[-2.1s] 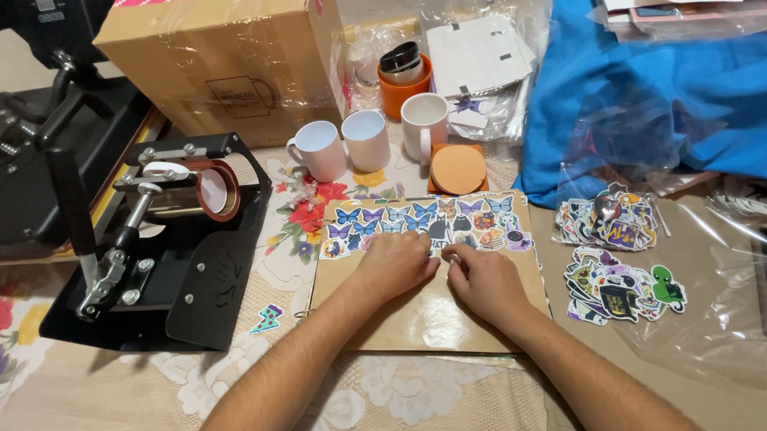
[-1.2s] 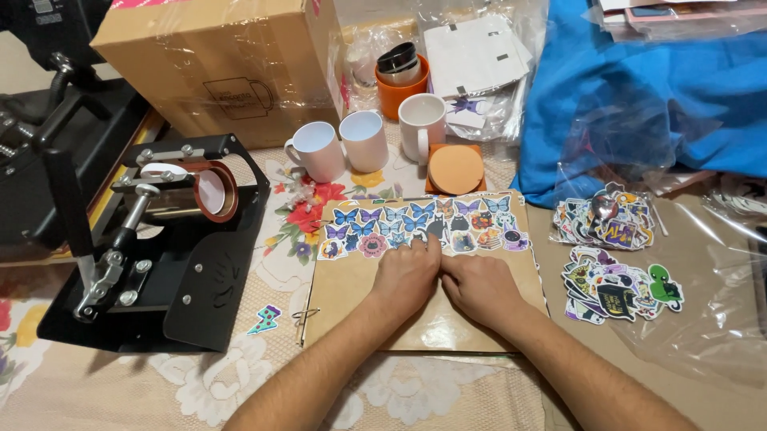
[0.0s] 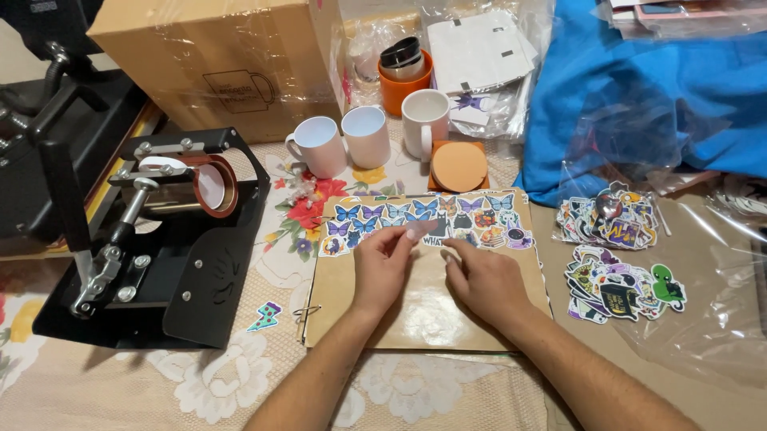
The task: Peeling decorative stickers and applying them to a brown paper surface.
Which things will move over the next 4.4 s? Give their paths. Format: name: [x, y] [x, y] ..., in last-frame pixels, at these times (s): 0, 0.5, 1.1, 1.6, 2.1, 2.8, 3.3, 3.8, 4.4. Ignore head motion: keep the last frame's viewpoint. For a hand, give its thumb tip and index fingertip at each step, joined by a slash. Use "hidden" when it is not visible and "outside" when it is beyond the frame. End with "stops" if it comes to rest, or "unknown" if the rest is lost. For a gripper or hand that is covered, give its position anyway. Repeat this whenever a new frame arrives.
black cat sticker: [418, 227] [429, 257] [434, 256] [432, 263] [429, 263] [430, 263] stops
left hand: [411, 230]/[415, 229] [425, 256]/[432, 254] [428, 261]/[435, 256] [425, 260]/[430, 261] [424, 258]/[429, 259] [422, 259]/[427, 261] [429, 263]/[434, 260] [443, 268]/[442, 254] [430, 262]/[440, 253]
right hand: [452, 260]/[447, 244] [443, 272]/[440, 261] [443, 269]/[438, 265] [439, 276]/[433, 271] [441, 272]/[434, 265] [439, 276]/[431, 273] [434, 276]/[449, 272] [443, 268]/[445, 269] [443, 270]/[443, 273]

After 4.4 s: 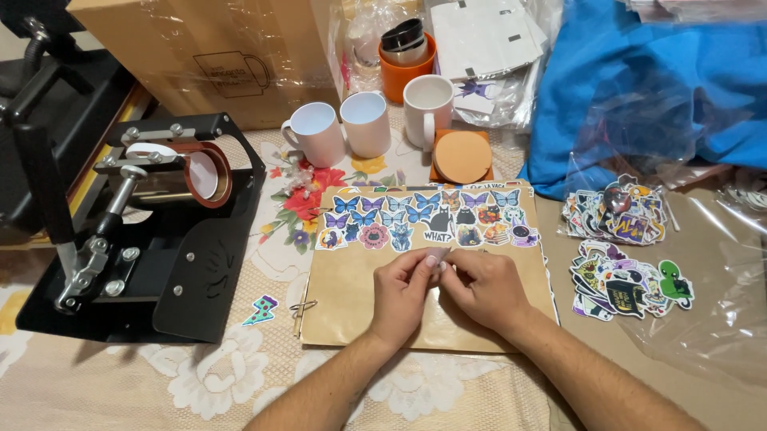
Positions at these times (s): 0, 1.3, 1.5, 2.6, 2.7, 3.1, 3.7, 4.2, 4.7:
black cat sticker: [437, 256] [420, 249] [412, 246] [617, 308] [641, 315] stops
left hand: [430, 256]/[441, 247] [421, 250]/[420, 247] [414, 247]/[414, 242] [450, 270]/[441, 270] [401, 259]/[399, 257] [451, 243]/[437, 199] [458, 239]/[462, 233] [436, 245]/[448, 226] [427, 240]/[439, 224]
right hand: [444, 264]/[444, 267] [451, 251]/[454, 253] [475, 238]/[471, 242] [562, 223]/[545, 229] [509, 212]/[490, 208] [423, 213]/[411, 200] [482, 195]/[433, 193] [492, 194]/[431, 195] [499, 191]/[420, 200]

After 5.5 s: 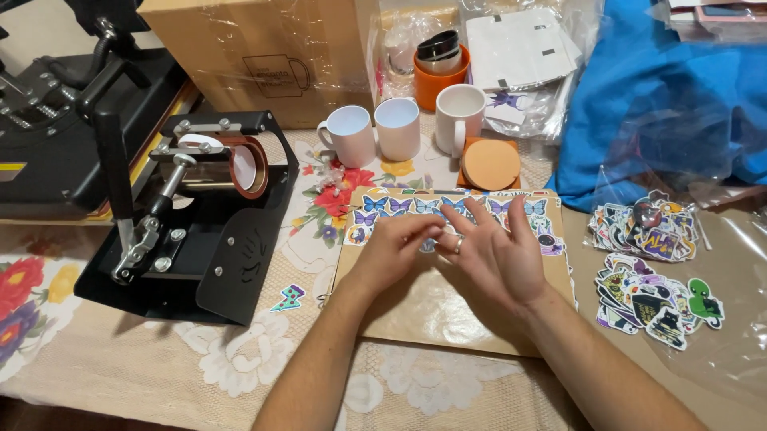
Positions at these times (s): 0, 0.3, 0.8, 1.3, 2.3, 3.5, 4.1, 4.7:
yellow and purple moon sticker: [356, 236] [356, 236] [356, 236] hidden hidden [463, 278] [461, 277] [456, 283]
left hand: [436, 229]/[448, 222] [307, 170]/[315, 151] [307, 174]/[310, 166] [366, 242]/[374, 225] [354, 245]/[354, 248] [463, 288]/[461, 277] [453, 285]/[468, 286] [448, 283]/[460, 289]
right hand: [526, 196]/[467, 200] [530, 180]/[470, 182] [466, 215]/[448, 212] [436, 253]/[432, 234] [401, 297]/[397, 259] [481, 277]/[485, 261] [461, 288]/[463, 280] [467, 286]/[467, 287]

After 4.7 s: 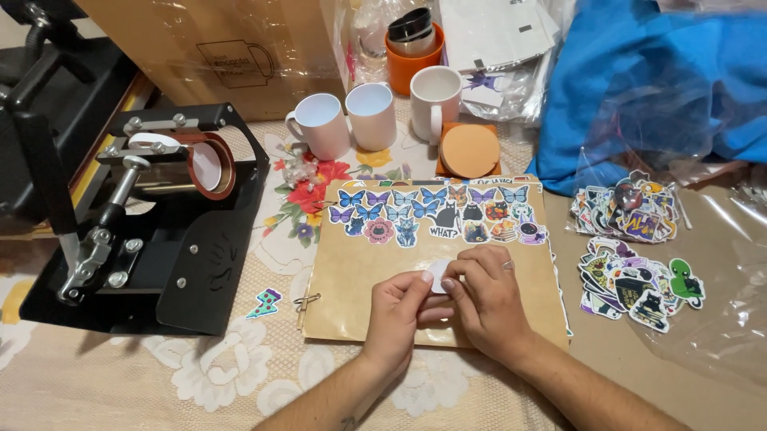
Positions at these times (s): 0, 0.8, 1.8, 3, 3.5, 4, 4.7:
yellow and purple moon sticker: [439, 275] [438, 277] [433, 280] [502, 300] [590, 292] [672, 285] [672, 285]
left hand: [430, 275]/[443, 280] [432, 276]/[442, 281] [422, 271]/[431, 278] [509, 316]/[513, 308] [690, 314]/[705, 297] [386, 256]/[384, 255] [414, 245]/[394, 248]
right hand: [449, 278]/[449, 279] [447, 283]/[435, 276] [451, 291]/[446, 289] [668, 212]/[635, 183] [680, 234]/[697, 176] [475, 234]/[452, 232] [436, 238]/[425, 233]

